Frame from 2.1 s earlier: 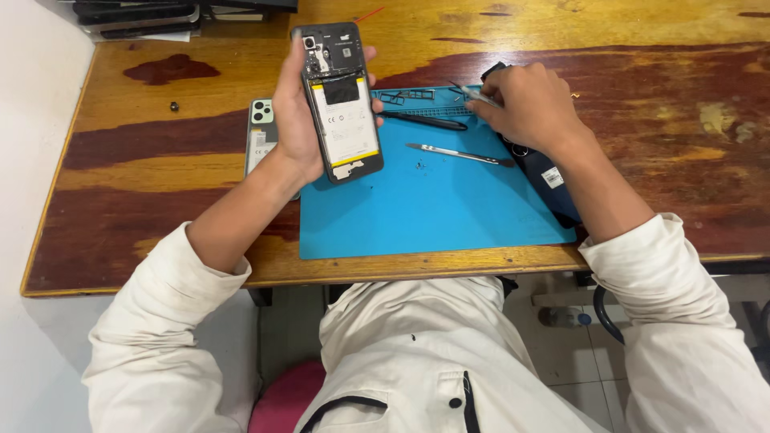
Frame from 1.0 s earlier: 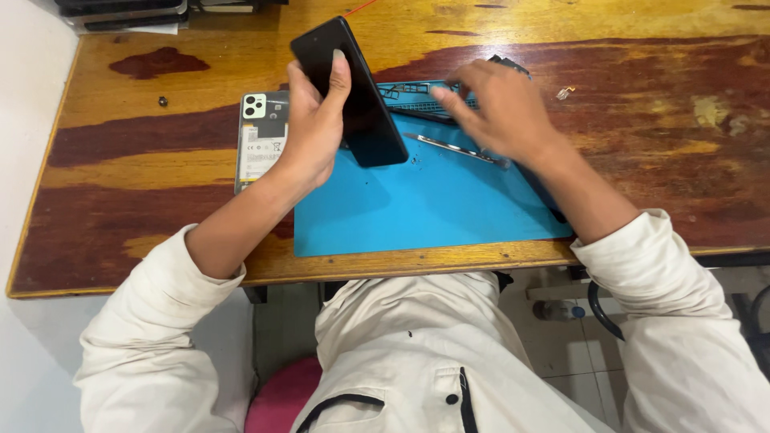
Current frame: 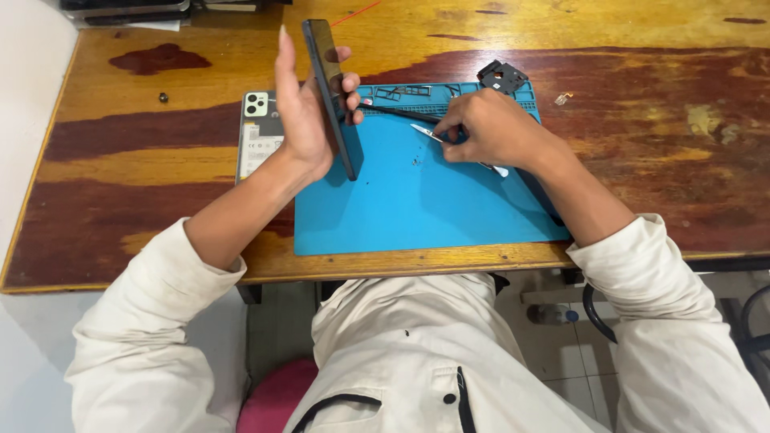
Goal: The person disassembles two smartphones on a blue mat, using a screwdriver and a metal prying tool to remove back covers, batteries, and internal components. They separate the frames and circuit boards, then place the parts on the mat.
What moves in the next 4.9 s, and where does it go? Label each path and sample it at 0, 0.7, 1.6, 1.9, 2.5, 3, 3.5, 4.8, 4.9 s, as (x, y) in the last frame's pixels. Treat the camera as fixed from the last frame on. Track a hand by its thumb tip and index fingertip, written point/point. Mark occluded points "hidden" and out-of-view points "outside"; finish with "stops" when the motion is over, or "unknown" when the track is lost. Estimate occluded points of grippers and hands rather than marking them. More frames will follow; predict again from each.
opened smartphone body with white battery: (333, 99) (347, 101) (356, 102) (357, 103) (362, 103) (363, 104) (367, 99) (401, 104) (400, 105)
flat metal prying tool: (457, 148) (440, 105) (420, 109) (420, 108) (419, 111) (414, 107) (423, 99) (449, 109) (449, 112)
left hand: (274, 35)/(349, 54) (303, 40)/(356, 48) (328, 53)/(359, 61) (328, 55)/(362, 60) (341, 63)/(363, 56) (345, 64)/(359, 48) (357, 68)/(359, 40) (419, 114)/(378, 61) (418, 113)/(381, 64)
right hand: (451, 153)/(440, 132) (451, 121)/(467, 126) (440, 128)/(458, 131) (441, 127)/(458, 132) (439, 140)/(418, 102) (437, 140)/(416, 102) (442, 121)/(422, 89) (450, 147)/(425, 81) (438, 177)/(427, 79)

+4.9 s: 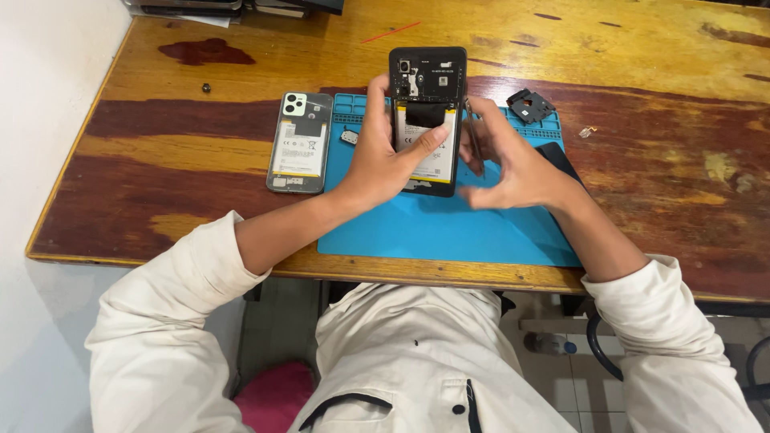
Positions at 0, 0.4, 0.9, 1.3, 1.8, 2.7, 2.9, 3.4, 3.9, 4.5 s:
opened smartphone body with white battery: (427, 120) (420, 119) (378, 87) (392, 133) (387, 145) (369, 102) (375, 108) (369, 102) (342, 82) (347, 86)
flat metal prying tool: (473, 132) (468, 122) (453, 175) (440, 129) (434, 132) (408, 178) (411, 178) (421, 172) (379, 146) (386, 155)
left hand: (444, 130)/(414, 80) (435, 126)/(420, 93) (373, 73)/(383, 59) (400, 124)/(403, 99) (396, 132)/(403, 114) (366, 84)/(375, 82) (376, 87)/(380, 90) (357, 73)/(368, 78) (320, 48)/(343, 73) (329, 52)/(351, 80)
right hand: (456, 194)/(456, 99) (435, 214)/(454, 102) (427, 181)/(434, 167) (445, 134)/(427, 139) (437, 137)/(433, 146) (393, 213)/(415, 202) (395, 206)/(422, 201) (394, 187)/(393, 190) (357, 157)/(369, 167) (355, 167)/(376, 155)

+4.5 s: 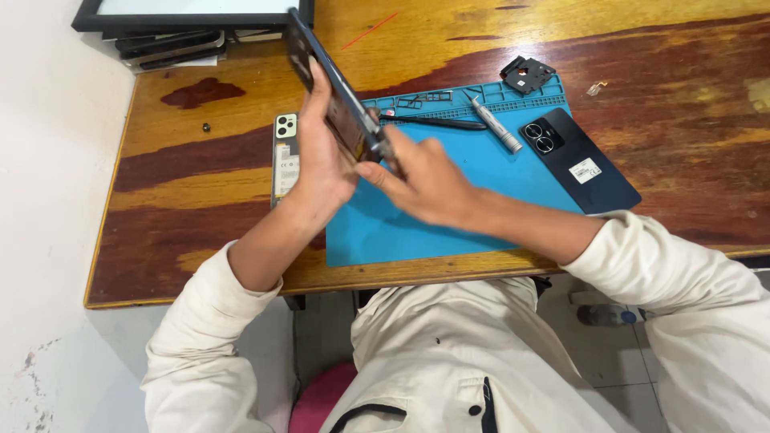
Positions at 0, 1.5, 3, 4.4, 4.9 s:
opened smartphone body with white battery: (338, 94) (341, 121) (345, 121) (369, 121) (379, 129)
flat metal prying tool: (390, 154) (408, 190) hidden (429, 143) (441, 152)
left hand: (313, 66)/(341, 87) (311, 64)/(347, 107) (276, 74)/(342, 95) (356, 89)/(350, 83) (366, 103)/(365, 92)
right hand: (361, 172)/(381, 156) (399, 180)/(385, 155) (397, 184)/(395, 158) (398, 156)/(392, 125) (402, 148)/(397, 114)

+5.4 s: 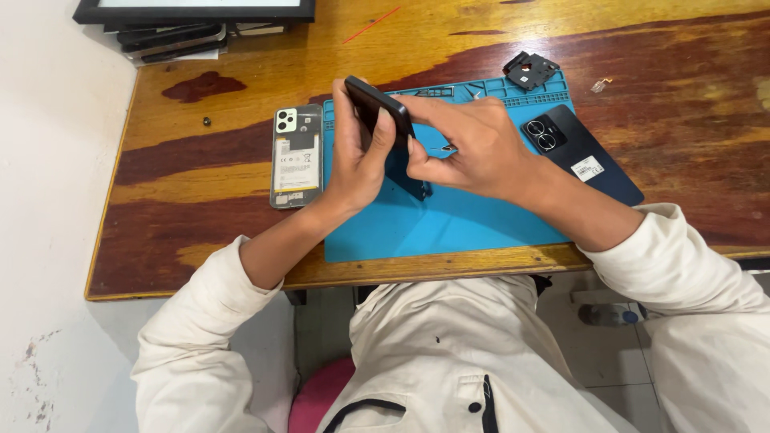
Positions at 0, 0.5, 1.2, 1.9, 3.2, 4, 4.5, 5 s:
opened smartphone body with white battery: (391, 132) (397, 134) (364, 124) (335, 182) (384, 205) (384, 205) (382, 191) (381, 179)
black plastic phone mid-frame: hidden hidden (424, 86) (478, 86) (495, 85) (494, 86) (499, 86) (485, 98)
flat metal prying tool: (449, 147) (457, 136) (497, 32) hidden hidden (567, 109) (569, 106) (557, 111)
left hand: (389, 115)/(377, 95) (403, 122)/(383, 95) (374, 118)/(374, 59) (329, 140)/(308, 103) (359, 153)/(360, 135) (350, 225)/(364, 111) (377, 259)/(399, 143) (379, 245)/(389, 130)
right hand: (410, 141)/(395, 96) (416, 126)/(411, 108) (456, 29)/(452, 44) (508, 7)/(518, 40) (527, 8)/(539, 43) (537, 16)/(532, 38) (538, 19)/(532, 41) (514, 27)/(517, 45)

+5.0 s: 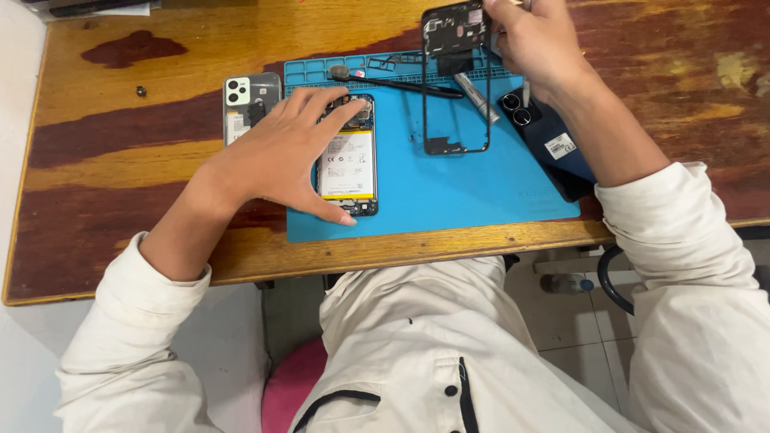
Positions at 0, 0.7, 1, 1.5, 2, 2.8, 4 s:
opened smartphone body with white battery: (348, 156) (350, 149) (350, 149) (350, 149) (350, 149) (350, 155) (371, 190)
black plastic phone mid-frame: (456, 70) (347, 137) (253, 116) (250, 113) stops
flat metal prying tool: (527, 84) (444, 92) (448, 76) (440, 77) (436, 69) (439, 66) (443, 60)
left hand: (348, 226)/(355, 102) (337, 81)/(343, 67) (244, 47)/(245, 46) (243, 36)/(242, 30) (334, 145)/(309, 49) (369, 173)/(328, 80) (361, 225)/(384, 149)
right hand: outside/(488, 12) (408, 75)/(393, 75) (428, 50)/(418, 68) (421, 73)/(424, 72) (425, 75)/(424, 66) (425, 69)/(424, 58) (425, 61)/(431, 52)

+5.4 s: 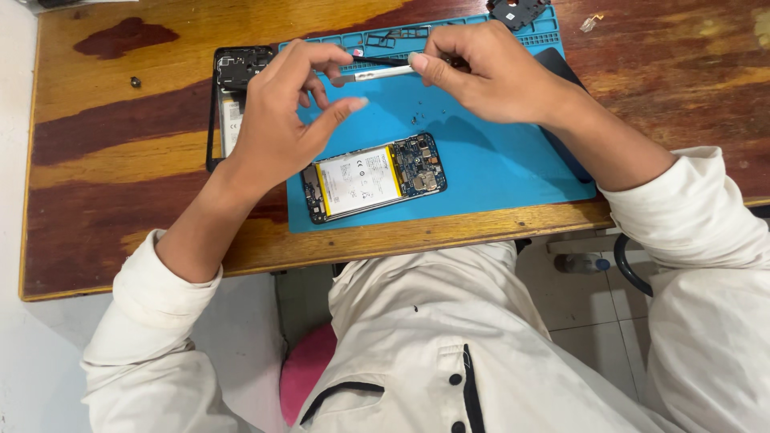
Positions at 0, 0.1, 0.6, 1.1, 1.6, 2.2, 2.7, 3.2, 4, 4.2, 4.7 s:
flat metal prying tool: (403, 70) (402, 73) (424, 130) (447, 164) (445, 165) (442, 164) (443, 157) (438, 144) (436, 142) (435, 136) (426, 112)
left hand: (360, 102)/(344, 68) (358, 95)/(345, 75) (371, 224)/(395, 132) (383, 223)/(410, 151) (391, 222)/(391, 192) (392, 223)/(392, 193) (392, 221)/(395, 186) (390, 222)/(389, 182) (374, 152)/(371, 122) (362, 155)/(357, 144) (368, 154)/(358, 145)
right hand: (416, 65)/(434, 80) (413, 69)/(435, 80) (422, 129)/(457, 119) (451, 165)/(481, 156) (449, 170)/(456, 165) (451, 167)/(458, 163) (448, 161)/(451, 157) (448, 146)/(457, 144) (448, 145)/(454, 139) (448, 139)/(456, 133) (436, 113)/(449, 110)

